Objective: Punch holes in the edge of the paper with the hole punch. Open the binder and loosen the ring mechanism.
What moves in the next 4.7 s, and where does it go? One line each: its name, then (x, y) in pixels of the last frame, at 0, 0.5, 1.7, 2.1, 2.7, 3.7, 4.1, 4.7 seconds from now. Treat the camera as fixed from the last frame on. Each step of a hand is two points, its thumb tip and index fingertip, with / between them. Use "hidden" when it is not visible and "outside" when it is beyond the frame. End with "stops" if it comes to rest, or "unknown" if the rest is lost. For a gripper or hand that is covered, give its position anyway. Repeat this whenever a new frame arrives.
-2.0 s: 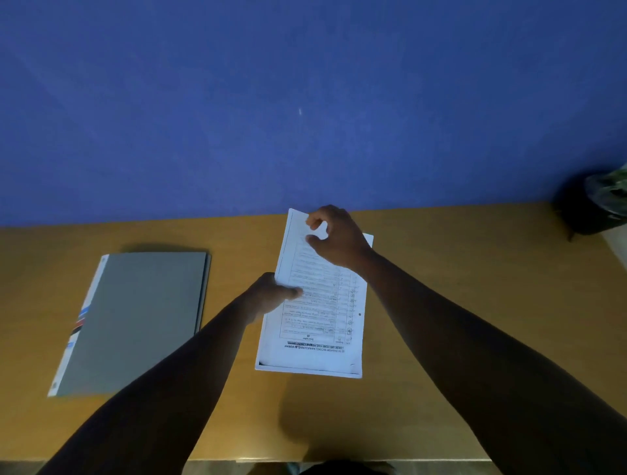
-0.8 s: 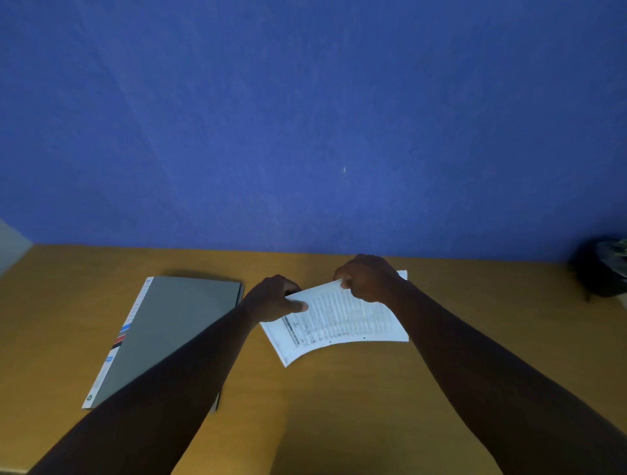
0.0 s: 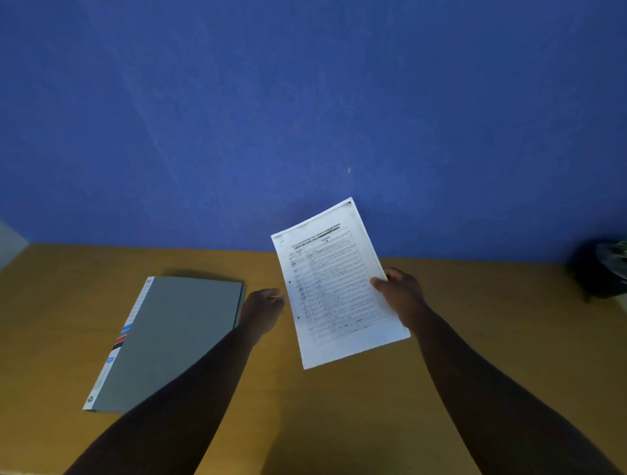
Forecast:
stack of printed, hole-punched paper: (338, 284) (334, 305) (326, 348) stops
left hand: (284, 298)/(280, 292) (288, 307)/(290, 299) (284, 343)/(288, 337) (280, 347)/(291, 346) (280, 346)/(287, 344) (229, 328)/(235, 322) (188, 323)/(175, 305) (168, 331)/(141, 313)
right hand: (376, 278)/(372, 276) (370, 307)/(369, 304) (362, 355)/(362, 350) (365, 360)/(366, 355) (360, 351)/(366, 346) (272, 337)/(279, 334) (236, 337)/(244, 333) (226, 349)/(232, 341)

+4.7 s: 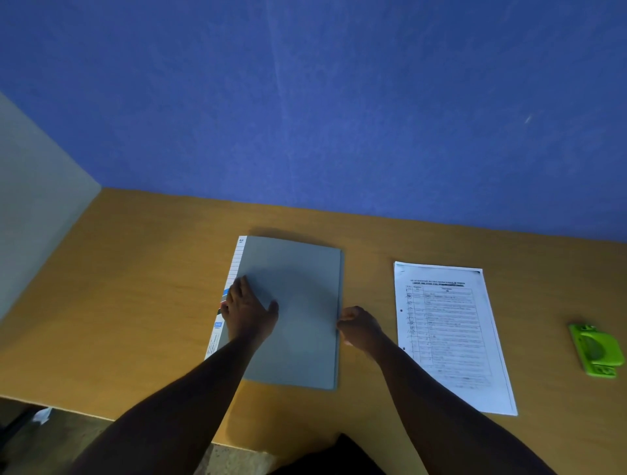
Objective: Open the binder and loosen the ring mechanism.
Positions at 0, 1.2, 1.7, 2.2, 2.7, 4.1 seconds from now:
grey ring binder: (279, 309) (274, 304) (267, 308) (231, 311) (222, 308) (221, 306)
left hand: (276, 300)/(244, 278) (333, 257)/(280, 240) (280, 245)/(264, 240) (184, 241)/(182, 241) (122, 255)/(103, 209) (203, 308)/(185, 295)
right hand: (342, 325)/(341, 315) (333, 262)/(303, 274) (292, 302)/(293, 297) (299, 326)/(308, 313) (303, 326)/(308, 311) (309, 319)/(309, 311)

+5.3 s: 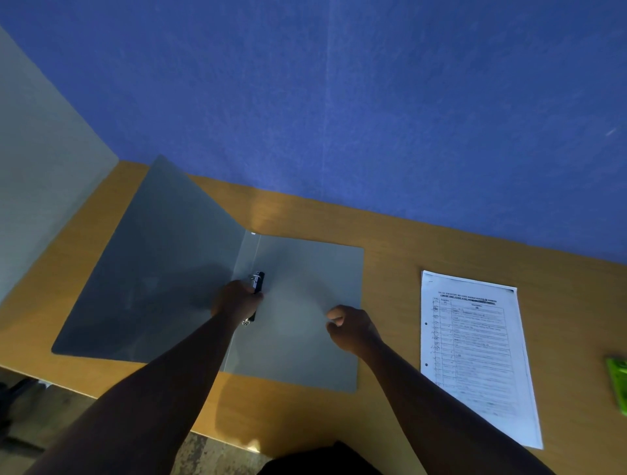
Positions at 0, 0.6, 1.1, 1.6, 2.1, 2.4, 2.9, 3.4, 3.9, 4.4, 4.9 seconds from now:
left hand: (260, 293)/(255, 302) (262, 288)/(258, 291) (259, 285)/(259, 287) unknown
right hand: (330, 322)/(329, 315) (328, 319)/(329, 314) (291, 305)/(290, 302) (267, 299)/(261, 299) (256, 296)/(257, 298) (253, 296)/(251, 296) (258, 291)/(255, 288) (253, 299)/(251, 297) (257, 284)/(252, 273) (258, 282)/(254, 278) (265, 284)/(254, 280)

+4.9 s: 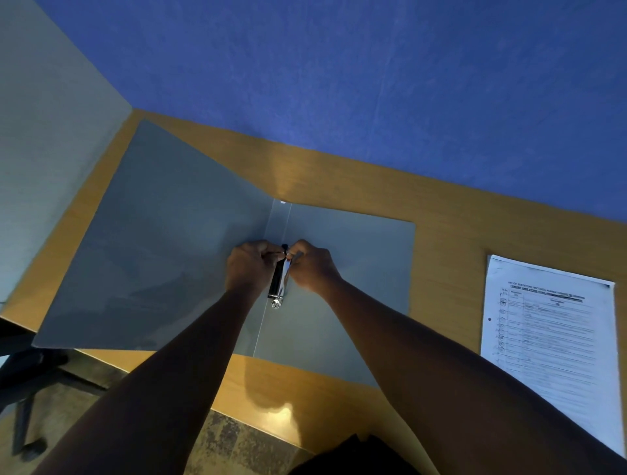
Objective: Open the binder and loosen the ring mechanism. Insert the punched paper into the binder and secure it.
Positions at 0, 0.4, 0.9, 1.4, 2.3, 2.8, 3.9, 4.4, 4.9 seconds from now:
left hand: (279, 255)/(281, 250) (276, 255)/(280, 253) (278, 256)/(279, 251) (262, 254)/(273, 243) (403, 274)/(408, 256) (479, 324)/(465, 302) (508, 344)/(493, 330) (520, 350)/(515, 340) (541, 352)/(513, 328)
right hand: (298, 263)/(286, 258) (297, 263)/(290, 259) (299, 267)/(294, 251) (306, 276)/(313, 256) (472, 298)/(472, 277) (557, 342)/(563, 319) (588, 378)/(599, 358) stops

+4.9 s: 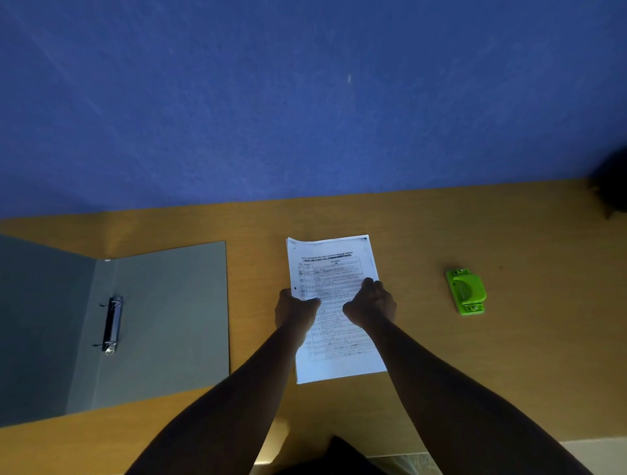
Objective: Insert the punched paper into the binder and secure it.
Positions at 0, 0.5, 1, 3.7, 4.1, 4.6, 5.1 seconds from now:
stack of printed, hole-punched paper: (336, 306) (337, 303) (321, 291) (156, 312) stops
left hand: (318, 301)/(303, 292) (313, 296)/(311, 290) (292, 287)/(293, 280) (106, 304)/(98, 312) (109, 302)/(111, 315) (112, 302)/(109, 318) (105, 331)/(107, 332)
right hand: (351, 305)/(362, 288) (360, 301)/(367, 287) (350, 284)/(372, 275) (179, 298)/(183, 290) (174, 300)/(180, 291) stops

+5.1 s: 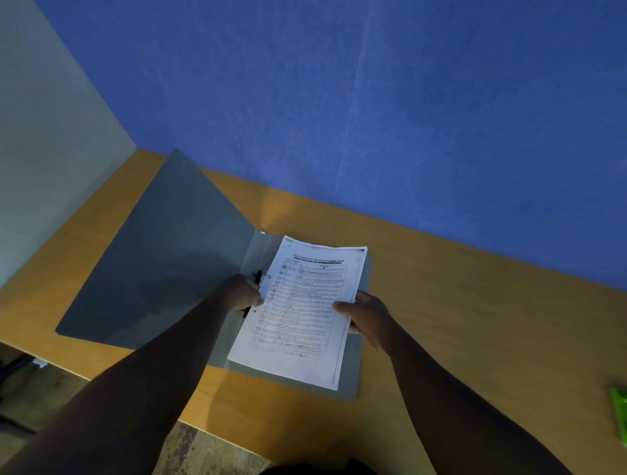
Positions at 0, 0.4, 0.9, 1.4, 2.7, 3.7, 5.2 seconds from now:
left hand: (256, 301)/(252, 302) (254, 307)/(251, 299) (254, 315)/(252, 304) (248, 292)/(242, 297) (276, 274)/(250, 277) (272, 279)/(254, 277) (262, 295)/(254, 273)
right hand: (333, 306)/(335, 296) (333, 305)/(335, 297) (334, 306)/(336, 298) (336, 312)/(336, 302) (316, 306)/(321, 290) (275, 302)/(270, 282) (272, 304)/(273, 285)

